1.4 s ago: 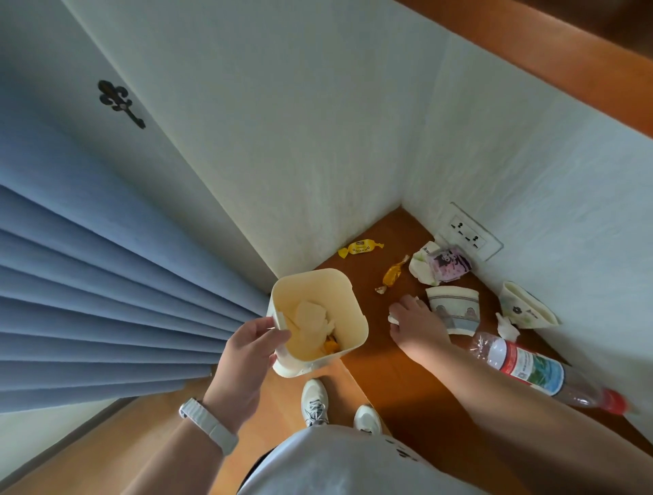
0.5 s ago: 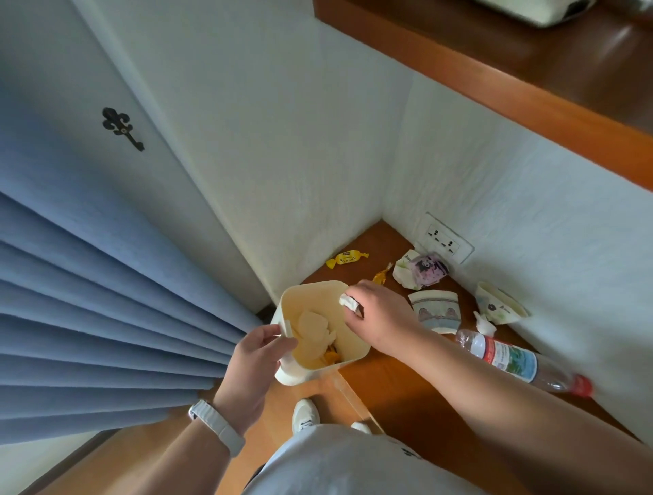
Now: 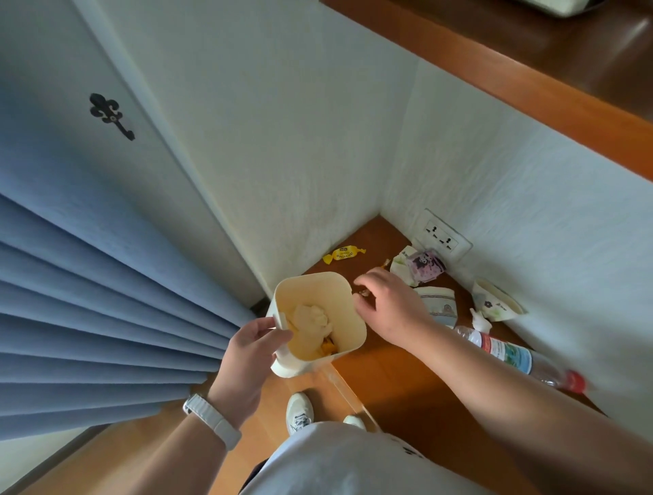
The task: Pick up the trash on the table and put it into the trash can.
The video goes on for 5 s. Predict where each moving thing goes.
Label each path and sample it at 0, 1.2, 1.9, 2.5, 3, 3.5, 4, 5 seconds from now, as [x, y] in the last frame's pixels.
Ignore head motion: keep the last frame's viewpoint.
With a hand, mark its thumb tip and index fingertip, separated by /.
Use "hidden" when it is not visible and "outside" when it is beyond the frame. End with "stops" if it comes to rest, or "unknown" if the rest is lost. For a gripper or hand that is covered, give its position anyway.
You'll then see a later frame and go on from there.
cream plastic trash can: [317, 322] [326, 322] [334, 321] [353, 314] [351, 310] [350, 312] [342, 317] [354, 335]
flattened paper cup with gray pattern: [438, 305] [438, 305] [438, 305] [427, 306] [420, 301] [413, 296] [360, 294] [365, 322]
left hand: [288, 333]/[286, 323] [298, 330]/[295, 321] [311, 326]/[309, 314] [324, 317]/[322, 310] [320, 314]/[318, 305] [324, 316]/[318, 307] [312, 319]/[313, 310] [326, 328]/[328, 324]
right hand: [355, 294]/[356, 281] [388, 319]/[380, 309] [356, 306]/[355, 289] [432, 306]/[448, 295] [418, 305]/[446, 280] [419, 298]/[420, 283] [372, 299]/[369, 289] [376, 298]/[384, 302]

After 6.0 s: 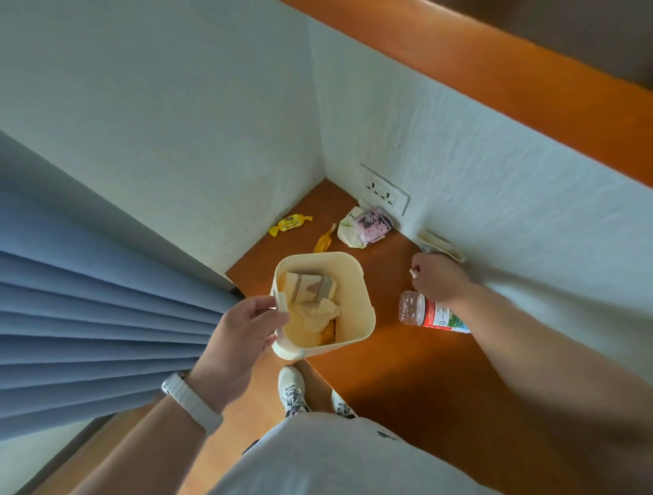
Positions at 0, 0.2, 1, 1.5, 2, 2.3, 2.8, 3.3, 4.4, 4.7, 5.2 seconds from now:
cream plastic trash can: [322, 304] [314, 306] [309, 301] [323, 308] [304, 315] [305, 315] [320, 311] [310, 311] [330, 312] [327, 312] [334, 316]
crumpled white tissue: [414, 272] [411, 263] [330, 327] [334, 329] [334, 329] [334, 329] [334, 329] [334, 329] [334, 329] [334, 329] hidden
flattened paper cup with green print: [441, 246] [441, 246] [441, 246] [411, 267] [394, 257] [392, 263] [350, 294] hidden [326, 367] stops
plastic bottle with red cap: [449, 316] [449, 316] [449, 316] [449, 316] [449, 316] [449, 316] [449, 316] [449, 316] [443, 309] [420, 285] [343, 307]
left hand: [284, 313]/[288, 304] [278, 312]/[283, 305] [281, 303]/[283, 296] [287, 317]/[290, 308] [269, 332]/[271, 324] [272, 330]/[273, 320] [288, 317]/[288, 309] [278, 322]/[282, 312] [288, 313]/[298, 309] [287, 310]/[296, 302] [305, 319]/[307, 309]
right hand: [419, 277]/[417, 272] [412, 267]/[411, 264] [339, 316]/[338, 297] [420, 274]/[418, 253] [398, 273]/[406, 250] [400, 261]/[405, 260] [364, 286]/[365, 287] [301, 350]/[301, 342] [444, 338]/[466, 302] [439, 335]/[450, 283] [375, 337]/[360, 305]

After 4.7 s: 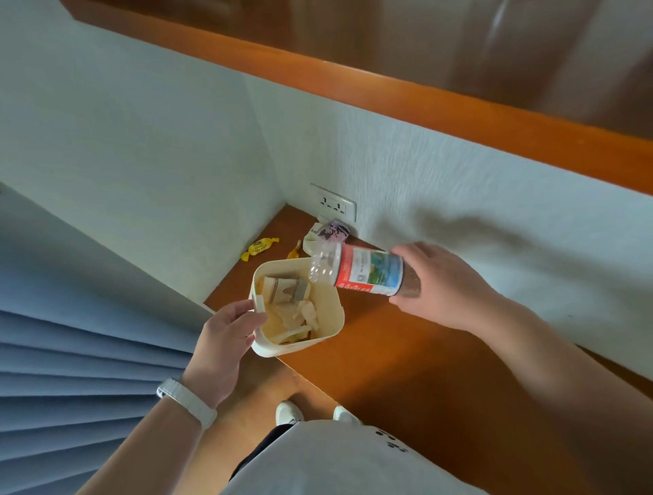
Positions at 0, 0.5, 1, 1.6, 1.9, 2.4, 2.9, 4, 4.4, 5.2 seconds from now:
cream plastic trash can: [296, 306] [302, 307] [300, 306] [280, 305] [250, 306] [228, 298] [230, 276] [224, 278] [228, 276] [221, 270]
plastic bottle with red cap: [374, 272] [313, 309] [312, 310] [196, 233] stops
purple snack wrapper: [334, 232] [334, 232] [334, 232] [334, 232] [334, 232] [322, 234] [263, 209] [194, 271] stops
crushed white paper cup: [313, 238] [313, 238] [313, 238] [313, 238] [313, 238] [313, 238] [313, 238] [313, 238] [316, 235] [301, 196]
left hand: [260, 310]/[267, 302] [276, 314]/[277, 307] [277, 313]/[278, 306] [246, 309]/[256, 307] [214, 321]/[224, 314] [196, 317]/[202, 309] [202, 290]/[209, 284] [196, 293]/[201, 288] [199, 295]/[205, 289] [194, 286]/[197, 280]
right hand: [390, 303]/[390, 257] [338, 316]/[321, 292] [333, 314]/[315, 293] [342, 232]/[343, 235] [333, 258]/[333, 244] [323, 237]/[325, 233] [263, 218]/[277, 217] [297, 220]/[299, 214] [316, 249]/[326, 226] [307, 198]/[304, 196]

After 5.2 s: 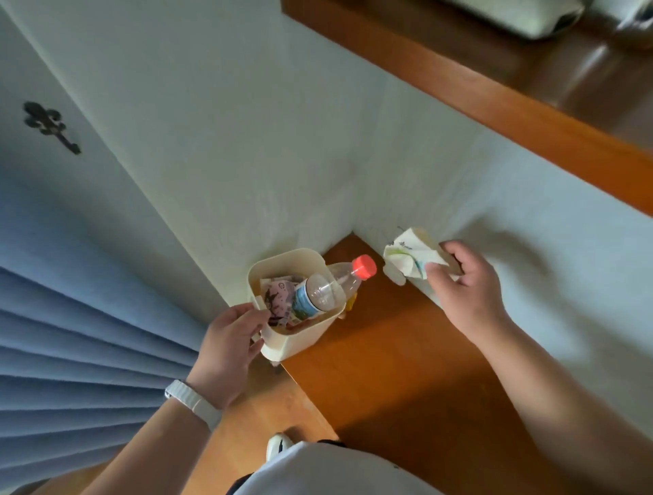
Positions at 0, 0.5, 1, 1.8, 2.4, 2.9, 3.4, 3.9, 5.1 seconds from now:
cream plastic trash can: [296, 304] [300, 302] [296, 309] [297, 309] [300, 307] [280, 320] [284, 316] [284, 326] [279, 344]
crushed white paper cup: [418, 255] [324, 316] [299, 342] stops
flat white paper piece: [394, 274] [394, 274] [394, 274] [383, 278] [351, 306] [270, 306] [257, 318] stops
orange candy wrapper: [350, 302] [350, 302] [350, 302] [350, 302] [350, 302] [350, 302] [350, 302] [350, 302] [281, 323]
left hand: [263, 315]/[267, 309] [265, 314]/[271, 308] [261, 323]/[265, 315] [262, 327]/[267, 318] [266, 318]/[269, 310] [272, 327]/[269, 319] [258, 330]/[259, 316] [249, 346]/[251, 337] [257, 356]/[258, 344]
right hand: [430, 263]/[427, 259] [342, 317]/[329, 289] [369, 316]/[362, 310] [386, 289]/[382, 284] [359, 311]/[358, 309] [270, 298]/[268, 292] [323, 316]/[325, 314] [355, 320]/[351, 296] [295, 328]/[287, 314]

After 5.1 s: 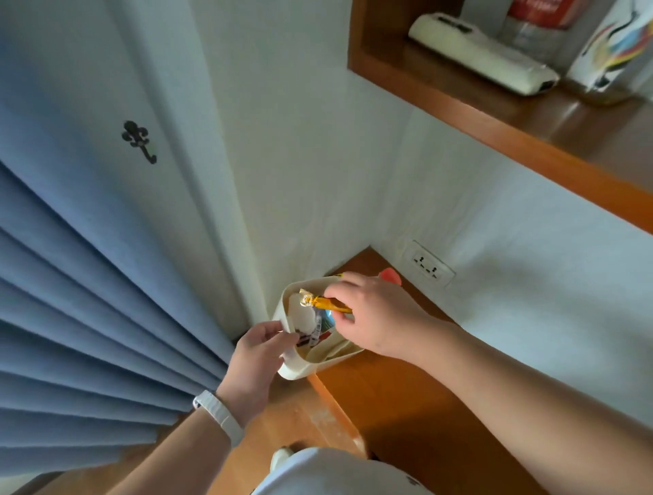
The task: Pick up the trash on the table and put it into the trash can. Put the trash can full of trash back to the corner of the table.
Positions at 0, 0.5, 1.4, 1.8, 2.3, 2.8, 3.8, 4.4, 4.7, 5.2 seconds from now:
cream plastic trash can: [314, 330] [313, 342] [298, 326] [289, 325] [296, 315] [308, 307] [313, 301] [366, 297] [377, 292] [369, 281]
orange candy wrapper: [325, 303] [290, 308] [272, 292] stops
yellow candy wrapper: [338, 275] [338, 275] [338, 275] [344, 292] [393, 249] [341, 290] [335, 320] stops
left hand: [297, 337]/[295, 329] [296, 341]/[292, 333] [269, 348]/[271, 343] [262, 347]/[262, 342] [267, 325]/[270, 322] [282, 315]/[284, 313] [283, 309]/[285, 305] [335, 302]/[339, 302] [352, 297]/[354, 297] [353, 296]/[348, 294]
right hand: [335, 309]/[328, 298] [290, 302]/[282, 292] [345, 292]/[342, 278] [344, 296]/[342, 293] [395, 258]/[397, 256] [348, 299]/[346, 292] [358, 306]/[356, 298] [397, 311]/[405, 291] [406, 301]/[411, 289] [386, 292]/[395, 277]

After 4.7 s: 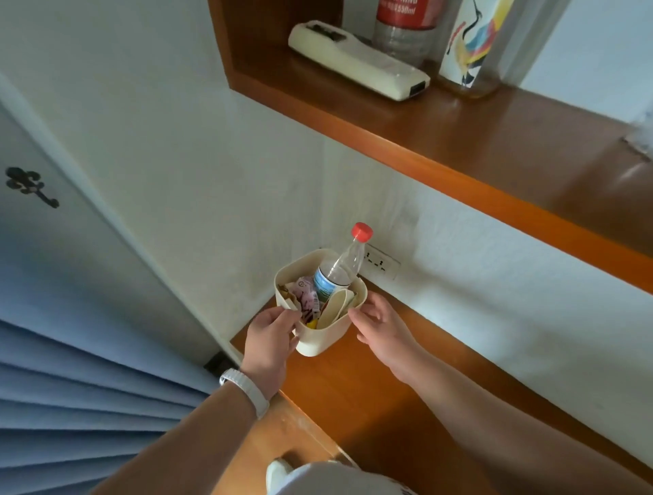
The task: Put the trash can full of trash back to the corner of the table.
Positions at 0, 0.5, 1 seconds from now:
cream plastic trash can: [319, 301] [315, 288] [321, 257]
left hand: [295, 311]/[298, 311] [301, 307]/[298, 305] [312, 271]/[303, 273]
right hand: [346, 307]/[354, 291] [330, 298]/[341, 279] [342, 264]/[346, 261]

